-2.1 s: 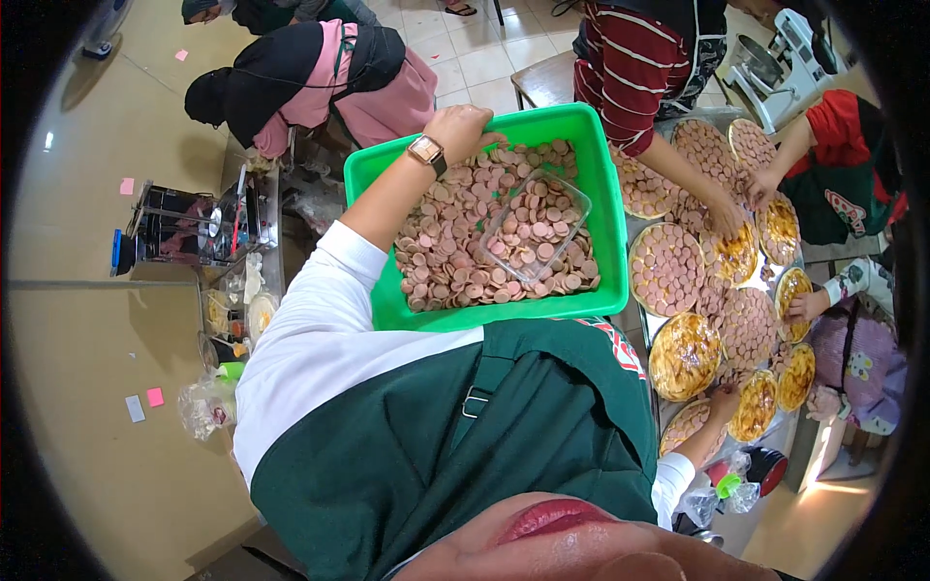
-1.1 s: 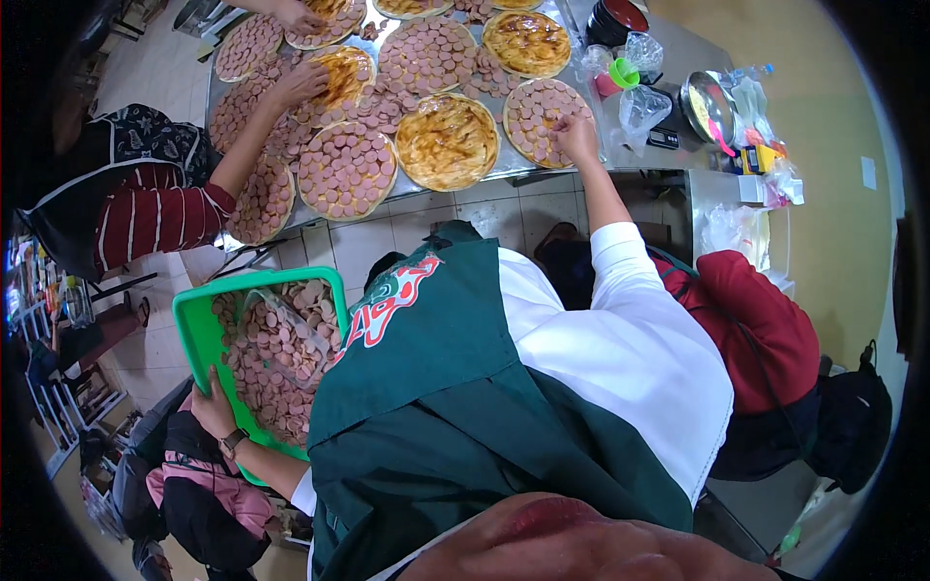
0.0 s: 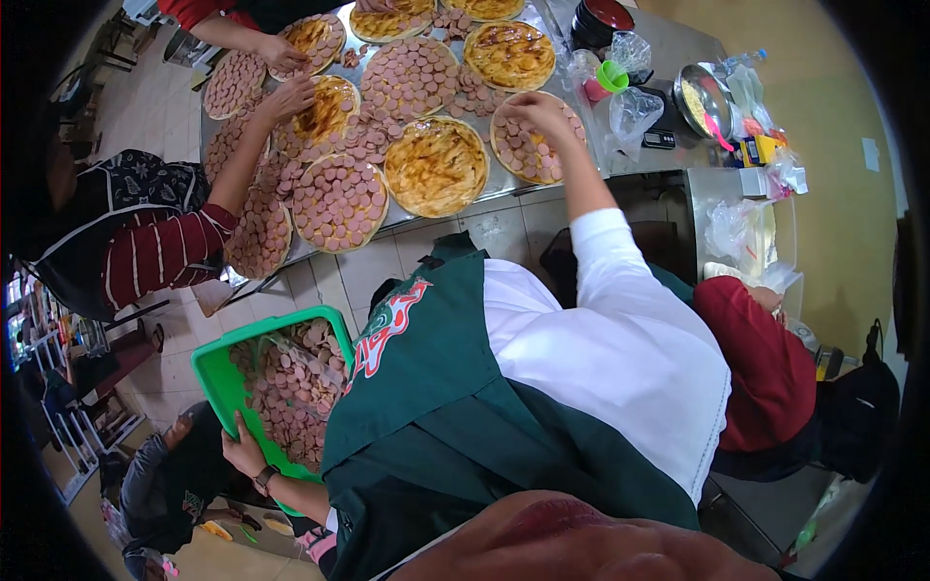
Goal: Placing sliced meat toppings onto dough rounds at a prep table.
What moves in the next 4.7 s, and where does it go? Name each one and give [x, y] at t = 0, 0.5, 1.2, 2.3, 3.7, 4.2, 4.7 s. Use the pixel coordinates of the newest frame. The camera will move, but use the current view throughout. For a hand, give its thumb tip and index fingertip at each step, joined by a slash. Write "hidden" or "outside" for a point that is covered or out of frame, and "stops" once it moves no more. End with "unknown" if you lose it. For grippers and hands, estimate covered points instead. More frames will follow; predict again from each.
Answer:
green plastic tub of sausage slices: [285, 398] [284, 393] [284, 400] [318, 389] [321, 380] [321, 362] [334, 349]
pink sausage slice: [501, 112] [557, 135] [539, 131] hidden hidden hidden hidden
left hand: [235, 413]/[232, 419] [234, 406]/[231, 413] [239, 421]/[235, 429] [232, 386]/[233, 399] [239, 387]/[239, 391] [255, 380]/[256, 386] [269, 368]/[271, 375]
right hand: [503, 112]/[508, 108] [557, 147]/[563, 139] [538, 136]/[542, 130] [387, 183]/[377, 177] [461, 162]/[462, 153] [590, 107]/[580, 99] [576, 113]/[567, 108]

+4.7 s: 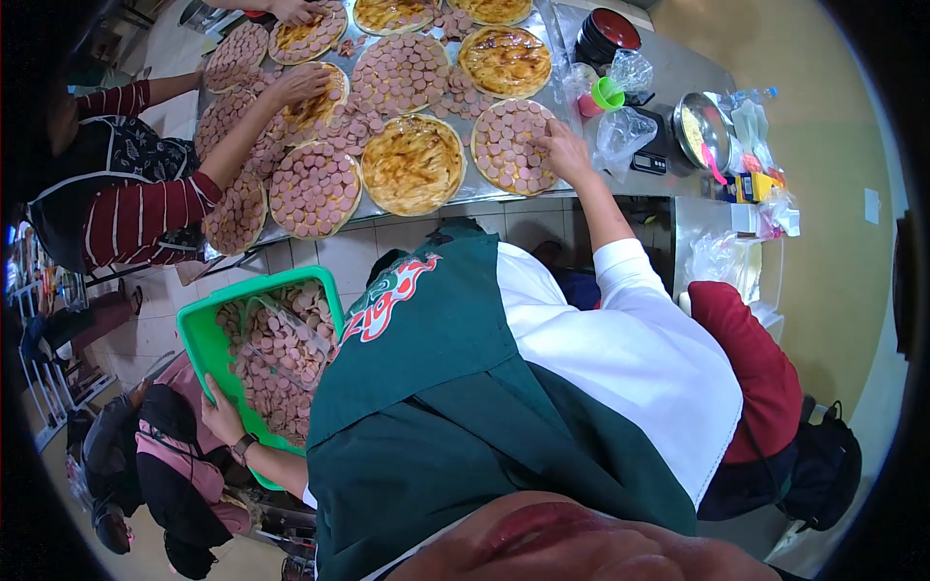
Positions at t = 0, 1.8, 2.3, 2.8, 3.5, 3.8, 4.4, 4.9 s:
green plastic tub of sausage slices: [269, 366] [273, 374] [288, 398] [298, 411] [288, 414] [284, 417] stops
pink sausage slice: hidden hidden hidden hidden hidden [423, 108] [420, 129] [415, 137]
left hand: [208, 378]/[212, 382] [211, 385]/[216, 390] [223, 411]/[228, 416] [237, 431]/[246, 436] [227, 432]/[235, 438] [225, 434]/[232, 441] stops
right hand: [541, 151]/[533, 145] [536, 134]/[539, 130] [437, 126]/[440, 119] [442, 113]/[437, 107] [421, 109]/[424, 104] [422, 109]/[423, 100] [421, 124]/[423, 122] [428, 91]/[428, 84]

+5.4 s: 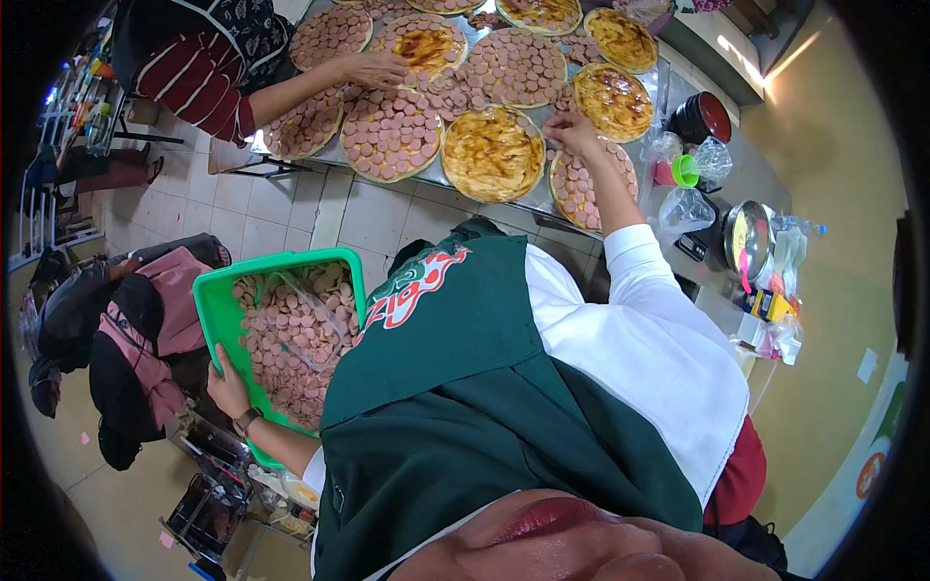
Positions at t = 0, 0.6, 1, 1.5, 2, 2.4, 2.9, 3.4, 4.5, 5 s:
right hand: [545, 130]/[546, 126] [537, 151]/[538, 145] [534, 145]/[538, 143] [539, 136]/[542, 132] [534, 160]/[534, 155] [564, 105]/[562, 93] [559, 111]/[557, 103] [498, 109]/[502, 106] [544, 101]/[543, 98] [516, 106]/[520, 101]

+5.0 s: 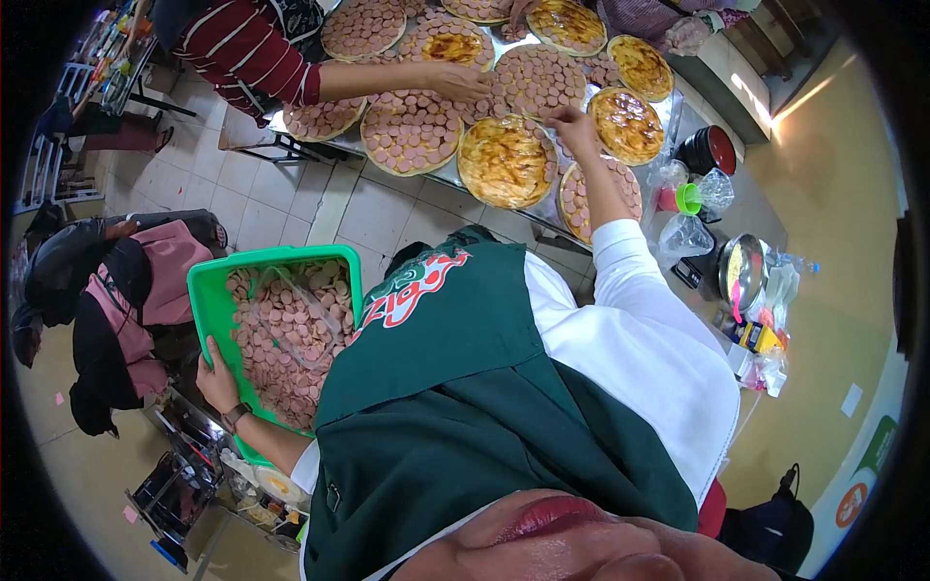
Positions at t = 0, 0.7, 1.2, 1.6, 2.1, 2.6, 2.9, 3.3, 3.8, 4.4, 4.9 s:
right hand: [548, 120]/[552, 116] [580, 122]/[582, 117] [513, 115]/[517, 110] [500, 111]/[506, 107] [494, 101]/[496, 96] [493, 118]/[501, 110] [511, 123]/[516, 117] [496, 120]/[501, 113] [484, 113]/[492, 106] [486, 120]/[489, 115] [484, 127]/[490, 121]

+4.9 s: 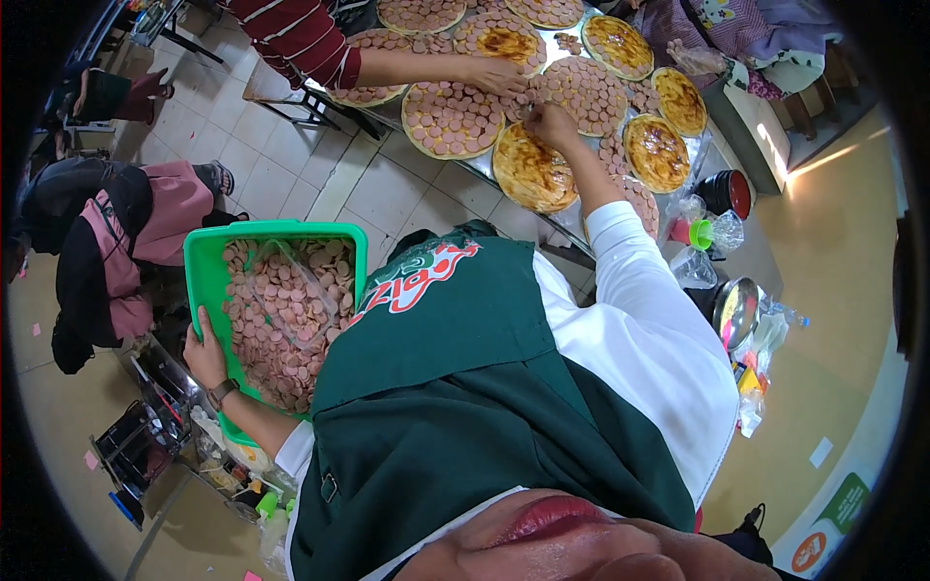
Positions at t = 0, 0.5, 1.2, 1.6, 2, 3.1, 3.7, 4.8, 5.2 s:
green plastic tub of sausage slices: [278, 318] [278, 318] [278, 319] [278, 316] [276, 315] [276, 317] [276, 312] [263, 309] [261, 308]
left hand: [200, 310]/[198, 318] [200, 311]/[198, 318] [200, 312]/[199, 319] [198, 308]/[195, 317] [198, 308]/[196, 314] [197, 310]/[194, 319] [196, 301]/[191, 309] [190, 294]/[187, 302] [188, 293]/[187, 300]
right hand: [528, 126]/[534, 121] [519, 129]/[521, 121] [536, 92]/[537, 89] [526, 131]/[521, 123] [510, 131]/[512, 122] [508, 139]/[506, 135] [506, 160]/[507, 152] [618, 143]/[618, 144] [606, 138]/[610, 135]

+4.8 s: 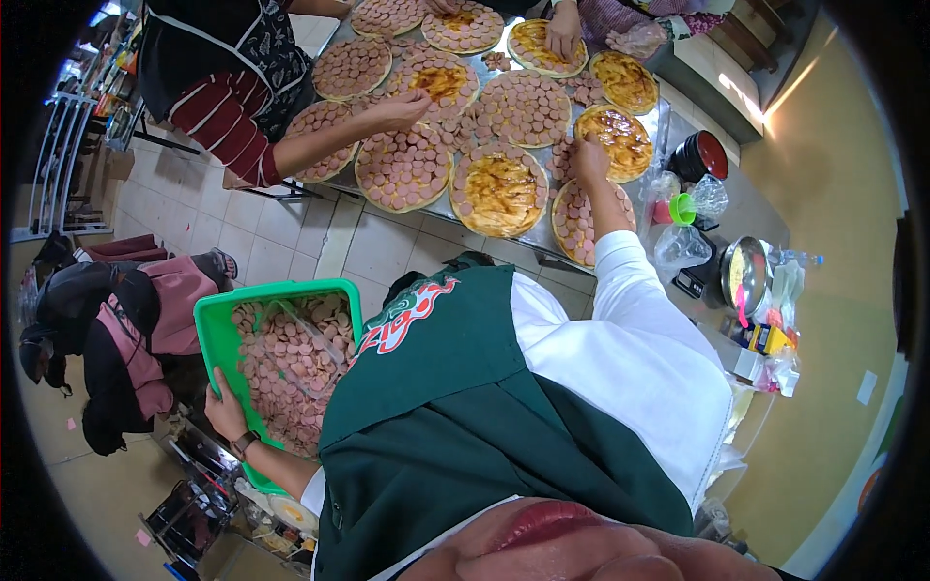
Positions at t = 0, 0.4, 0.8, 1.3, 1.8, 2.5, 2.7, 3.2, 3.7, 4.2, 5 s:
green plastic tub of sausage slices: [283, 375] [282, 374] [281, 375] [279, 368] [280, 361] [286, 357] [289, 362] [297, 358] [308, 363] [315, 362] [308, 367]
pink sausage slice: hidden hidden [557, 144] [542, 209] [534, 217] hidden hidden hidden hidden hidden hidden
left hand: [216, 370]/[216, 378] [215, 369]/[216, 376] [214, 369]/[216, 378] [212, 357]/[213, 363] [209, 349]/[211, 353] [207, 348]/[201, 352] [207, 351]/[202, 357] [201, 342]/[194, 351] [205, 341]/[191, 348] [206, 339]/[192, 351] [206, 347]/[198, 358]
right hand: [573, 147]/[574, 147] [561, 145]/[565, 142] [560, 145]/[561, 140] [538, 209]/[544, 204] [533, 218]/[534, 213] [559, 175]/[563, 169] [532, 212]/[535, 207] [544, 196]/[546, 192] [542, 181]/[543, 176] [475, 226]/[474, 220] [561, 158]/[560, 152]

